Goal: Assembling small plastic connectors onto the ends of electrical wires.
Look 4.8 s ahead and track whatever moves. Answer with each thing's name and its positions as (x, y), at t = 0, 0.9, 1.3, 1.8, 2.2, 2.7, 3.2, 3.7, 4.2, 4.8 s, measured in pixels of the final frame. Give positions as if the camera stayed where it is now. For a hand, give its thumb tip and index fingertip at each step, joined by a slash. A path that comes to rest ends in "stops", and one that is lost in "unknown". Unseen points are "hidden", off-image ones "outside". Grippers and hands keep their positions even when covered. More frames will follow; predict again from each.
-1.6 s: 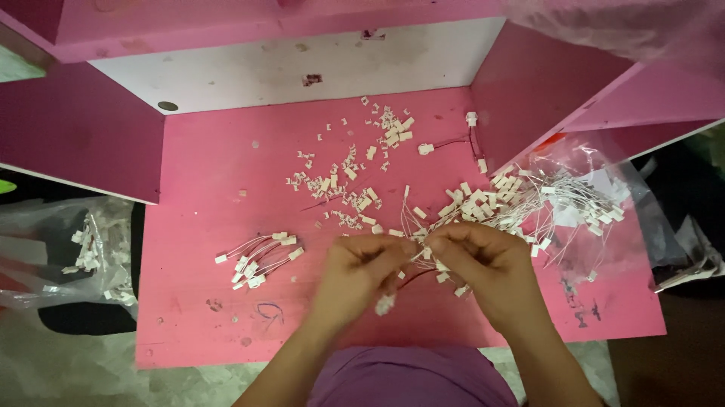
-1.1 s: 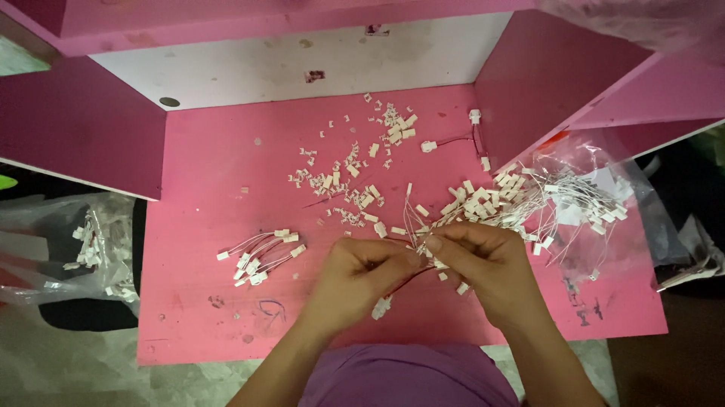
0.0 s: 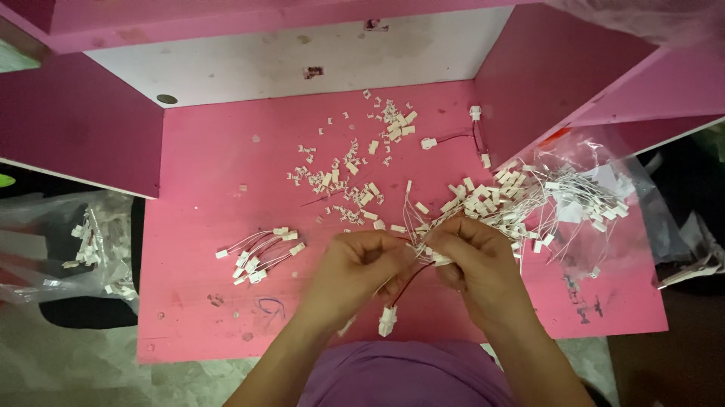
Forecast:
red and black wire with white plug: (406, 286) (407, 267) hidden hidden hidden (392, 288) (377, 285) (375, 301) (385, 297) (369, 267)
white wire pair with slim plug: (372, 298) (408, 261) (407, 260) (408, 259) (402, 260) (381, 303) (363, 296) (372, 311) (380, 313) (370, 263)
cream connector housing: (441, 258) (428, 253) (419, 253) (413, 256) (408, 253) (406, 276) (397, 268) (403, 275) (409, 272) (394, 260)
left hand: (406, 255)/(415, 261) (398, 270)/(393, 274) (400, 263)/(396, 271) (405, 257)/(403, 263) (398, 255)/(402, 257) (334, 235)/(335, 235) (384, 255)/(379, 245) (394, 265)/(399, 252) (394, 269)/(399, 238) (386, 267)/(392, 248)
right hand: (435, 239)/(433, 243) (444, 237)/(430, 238) (428, 239)/(419, 237) (419, 241)/(413, 236) (417, 239)/(407, 237) (411, 261)/(405, 269) (401, 257)/(397, 269) (405, 260)/(399, 267) (409, 258)/(406, 261) (406, 252)/(401, 255)

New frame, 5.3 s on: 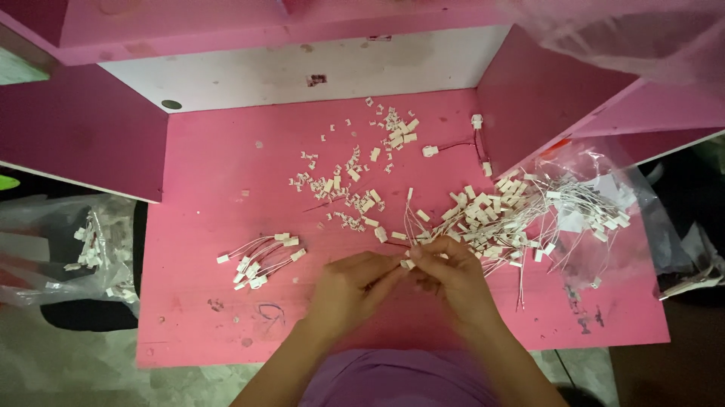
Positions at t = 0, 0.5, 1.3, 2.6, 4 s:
red and black wire with white plug: (381, 276) (376, 276) (300, 266) hidden hidden
cream connector housing: (407, 263) (402, 263) (320, 253) hidden hidden
red and black wire with white plug: (451, 145) (451, 145) (451, 145) hidden (393, 293)
left hand: (399, 273)/(396, 261) (395, 272)/(394, 259) (319, 258)/(314, 259) (426, 232)/(423, 211) (408, 266)/(412, 271)
right hand: (419, 254)/(419, 256) (413, 250)/(415, 255) (448, 256)/(446, 256) (434, 220)/(421, 225) (431, 252)/(422, 254)

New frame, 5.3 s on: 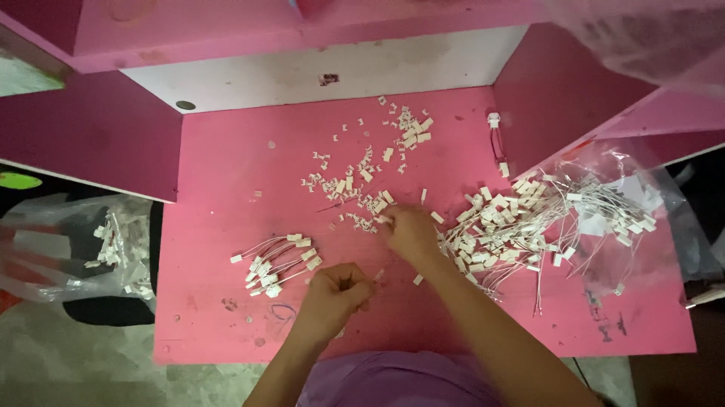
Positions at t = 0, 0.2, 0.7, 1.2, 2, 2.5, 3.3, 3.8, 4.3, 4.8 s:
red and black wire with white plug: (353, 308) (356, 290) (387, 272) (375, 278) (398, 264) (403, 281) (397, 271) (390, 267) (397, 279) (405, 280)
cream connector housing: (383, 218) (391, 229) (416, 255) (408, 251) (414, 259) (428, 269) (415, 263) (421, 257) (424, 272) (429, 272)
left hand: (368, 286)/(368, 293) (370, 271)/(366, 279) (387, 273)/(378, 282) (391, 264)/(389, 274) (400, 265)/(399, 274) (367, 232)/(369, 227) (403, 252)/(410, 240) (406, 266)/(408, 248) (412, 283)/(410, 268) (420, 282)/(420, 269)
right hand: (384, 227)/(385, 220) (399, 232)/(392, 225) (429, 231)/(411, 251) (415, 236)/(400, 254) (423, 245)/(405, 254) (435, 254)/(426, 272) (419, 249)/(408, 256) (433, 242)/(428, 249) (436, 257)/(435, 270) (440, 256)/(439, 272)

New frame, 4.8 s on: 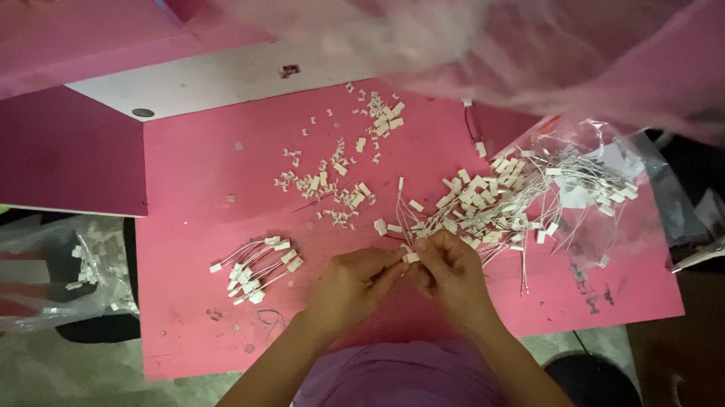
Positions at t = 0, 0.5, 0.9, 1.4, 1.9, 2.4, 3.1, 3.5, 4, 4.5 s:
red and black wire with white plug: (385, 269) (398, 264) (402, 268) (407, 262) (372, 288) (373, 311) (409, 277) (409, 274) (398, 292) (405, 268)
cream connector housing: (411, 258) (417, 255) (422, 252) (421, 250) (400, 267) (394, 292) (426, 250) (430, 247) (419, 256) (420, 250)
white wire pair with slim plug: (401, 205) (401, 205) (383, 190) (364, 174) (387, 194) (364, 229) (385, 281) (382, 285) (376, 287) (372, 291)
left hand: (401, 269)/(400, 255) (411, 268)/(414, 246) (388, 188)/(394, 178) (335, 210)/(342, 205) (378, 239)/(384, 238) (349, 212)/(368, 209) (394, 264)/(405, 275) (399, 262)/(409, 271) (389, 264)/(398, 270) (389, 270)/(396, 279)
right hand: (421, 240)/(422, 256) (427, 241)/(426, 254) (419, 232)/(419, 231) (418, 235)/(417, 211) (403, 245)/(390, 237) (393, 273)/(384, 266) (427, 225)/(417, 223) (434, 221)/(425, 222) (424, 228)/(414, 234) (420, 224)/(413, 224)

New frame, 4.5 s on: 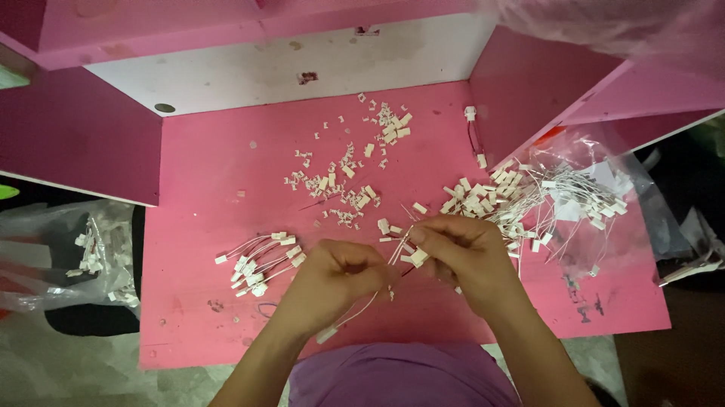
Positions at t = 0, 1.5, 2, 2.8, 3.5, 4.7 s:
red and black wire with white plug: (403, 275) (397, 262) (398, 275) (399, 291) (385, 274) (388, 258)
cream connector housing: (418, 258) (413, 252) (400, 258) (413, 275) (404, 259) (403, 251)
white wire pair with slim plug: (372, 294) (395, 261) (387, 264) (386, 298) (382, 271) (390, 253)
left hand: (389, 275)/(394, 284) (385, 272)/(378, 279) (387, 269)/(382, 274) (347, 227)/(345, 229) (395, 241)/(399, 232) (387, 262)/(388, 247)
right hand: (420, 232)/(413, 233) (426, 229)/(413, 243) (408, 245)/(400, 247) (414, 252)/(412, 274) (406, 244)/(398, 241) (411, 238)/(409, 251)

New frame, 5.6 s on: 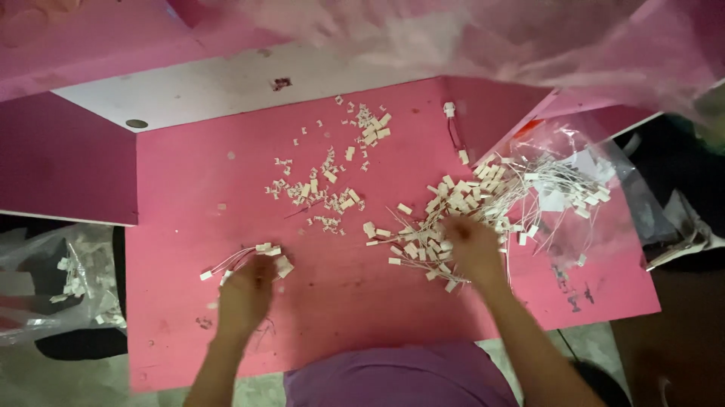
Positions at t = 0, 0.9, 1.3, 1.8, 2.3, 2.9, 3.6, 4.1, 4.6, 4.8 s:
red and black wire with white plug: hidden (440, 234) (402, 255) (386, 287) (386, 295) (336, 280) (356, 280) (358, 284) (352, 283) (346, 282)
left hand: (272, 264)/(272, 261) (423, 247)/(427, 239) (394, 225)/(400, 224) (399, 254)/(404, 261) (398, 264)/(404, 272) (344, 253)/(352, 259) (368, 255)/(369, 267) (373, 256)/(374, 264) (366, 255)/(369, 266) (363, 248)/(367, 261)
right hand: (444, 226)/(444, 221) (446, 242)/(455, 231) (401, 283)/(416, 273) (429, 239)/(415, 245) (422, 249)/(416, 252) (392, 236)/(383, 221) (407, 233)/(391, 213) (403, 238)/(392, 219) (393, 249)/(380, 236) (386, 250)/(375, 237)

